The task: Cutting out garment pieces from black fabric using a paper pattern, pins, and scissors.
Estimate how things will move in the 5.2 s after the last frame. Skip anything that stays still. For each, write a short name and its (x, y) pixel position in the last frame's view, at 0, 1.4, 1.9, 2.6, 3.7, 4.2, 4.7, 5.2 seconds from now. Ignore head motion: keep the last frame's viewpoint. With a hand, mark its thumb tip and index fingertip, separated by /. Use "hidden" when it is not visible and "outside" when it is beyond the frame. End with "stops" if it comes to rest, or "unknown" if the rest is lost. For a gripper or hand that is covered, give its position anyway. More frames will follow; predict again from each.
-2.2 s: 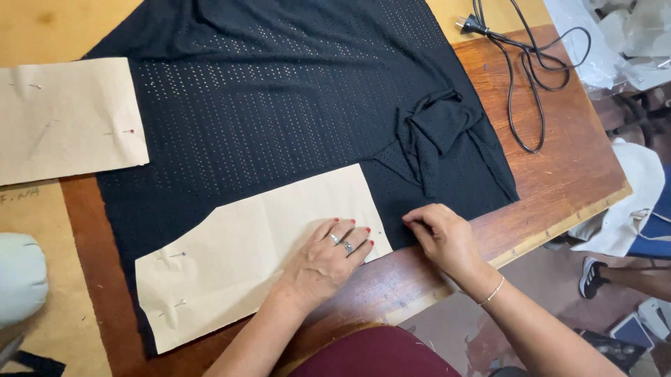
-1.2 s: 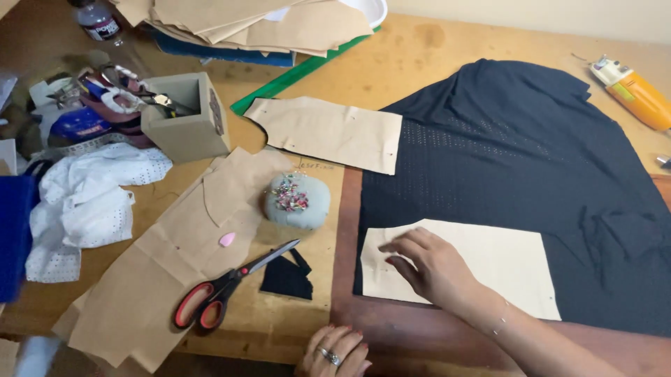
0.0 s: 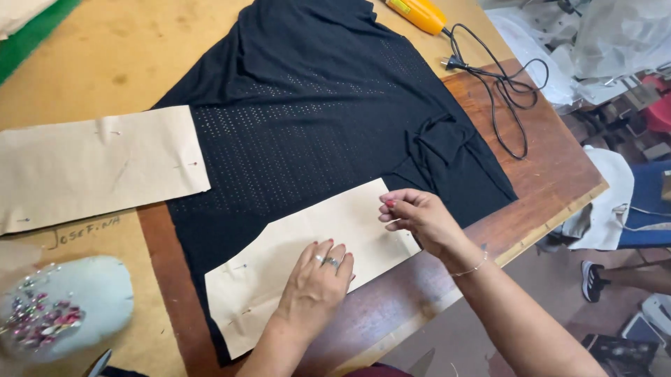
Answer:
red-headed sewing pin: (391, 219) (359, 211) (360, 210) stops
left hand: (345, 267)/(348, 258) (376, 261)/(354, 222) (375, 261)/(359, 221) (374, 262)/(357, 221) (270, 375)/(264, 367) outside outside outside
right hand: (386, 204)/(381, 203) (363, 208)/(360, 210) (380, 200)/(374, 202) (366, 206)/(362, 207) (353, 257)/(347, 246) (239, 375)/(227, 368) outside outside

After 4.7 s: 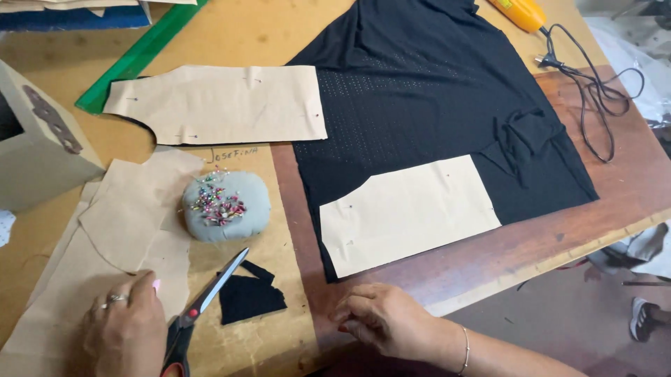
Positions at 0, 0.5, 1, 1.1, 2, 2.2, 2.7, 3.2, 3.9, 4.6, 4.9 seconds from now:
pink tailor's chalk: (156, 285) (177, 302) (412, 233) (408, 191) (378, 153) (365, 173) (344, 187) (322, 197) (347, 180) (339, 179) (335, 179)
left hand: (145, 285)/(153, 275) (181, 294)/(180, 293) (398, 250)/(382, 223) (389, 238)/(372, 205) (385, 240)/(363, 201) (384, 238)/(361, 198) (381, 236)/(360, 198) (362, 226)/(361, 198) (383, 240)/(377, 212) (329, 256)/(333, 236) (340, 256)/(337, 238)
right hand: (342, 323)/(336, 320) (364, 285)/(352, 287) (412, 232)/(399, 231) (407, 197)/(401, 195) (380, 152)/(373, 153) (370, 172)/(362, 170) (354, 183)/(345, 182) (332, 192)/(325, 192) (354, 181)/(347, 175) (323, 227)/(313, 228) (323, 223)/(314, 224)

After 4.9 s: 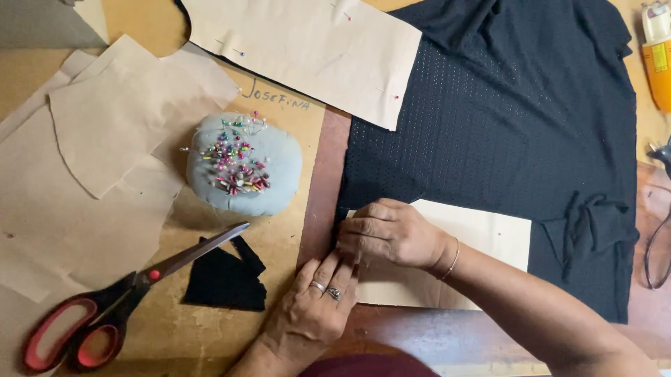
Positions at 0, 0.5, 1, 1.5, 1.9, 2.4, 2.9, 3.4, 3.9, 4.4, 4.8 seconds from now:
pink tailor's chalk: (393, 201) (387, 198) (463, 296) (482, 277) hidden hidden hidden (535, 220) (575, 257) (621, 300) (402, 360)
left hand: (354, 291)/(358, 265) (355, 293)/(360, 268) (337, 308)/(338, 290) (444, 277)/(454, 236) (436, 264)/(439, 221) (436, 263)/(438, 220) (471, 272)/(481, 226) (471, 271)/(483, 227) (496, 282)/(513, 240) (512, 298)/(529, 255) (365, 368)/(373, 338)
right hand: (352, 244)/(339, 238) (409, 198)/(390, 199) (470, 302)/(464, 290) (487, 280)/(488, 271) (461, 217)/(464, 209) (479, 210)/(480, 202) (505, 216)/(504, 210) (545, 223)/(542, 220) (543, 222)/(533, 222) (626, 302)/(628, 292) (420, 363)/(417, 359)

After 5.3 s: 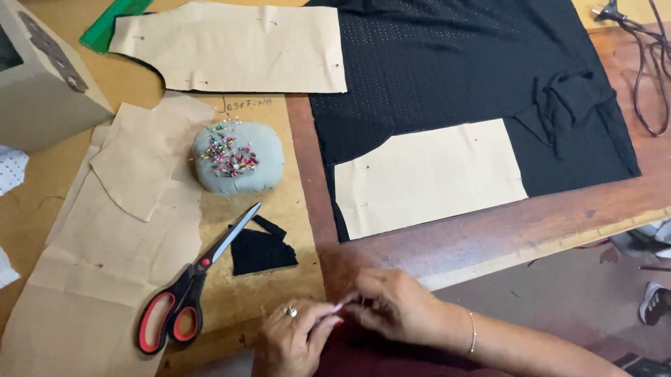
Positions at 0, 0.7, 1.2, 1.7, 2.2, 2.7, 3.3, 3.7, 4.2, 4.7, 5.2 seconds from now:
pink tailor's chalk: (339, 307) hidden hidden (332, 294) (162, 173) stops
red and black scissors: (201, 267) (201, 267) (201, 267) (201, 267) (213, 255) (312, 347) outside outside (409, 348) (400, 334) (369, 285)
left hand: (337, 314)/(332, 309) (335, 231)/(332, 168) (339, 234)/(333, 169) (221, 261)/(202, 242) (202, 277)/(199, 251) (330, 321)/(340, 324) outside (318, 262)/(315, 262) (331, 223)/(323, 247) (324, 217)/(330, 226) (335, 215)/(340, 219)
right hand: (345, 307)/(345, 301) (344, 206)/(346, 202) (352, 246)/(358, 240) (327, 303)/(325, 299) (221, 243)/(204, 221) (388, 328)/(358, 314) outside outside (394, 375)/(381, 347) outside/(391, 356) (360, 310)/(364, 312)

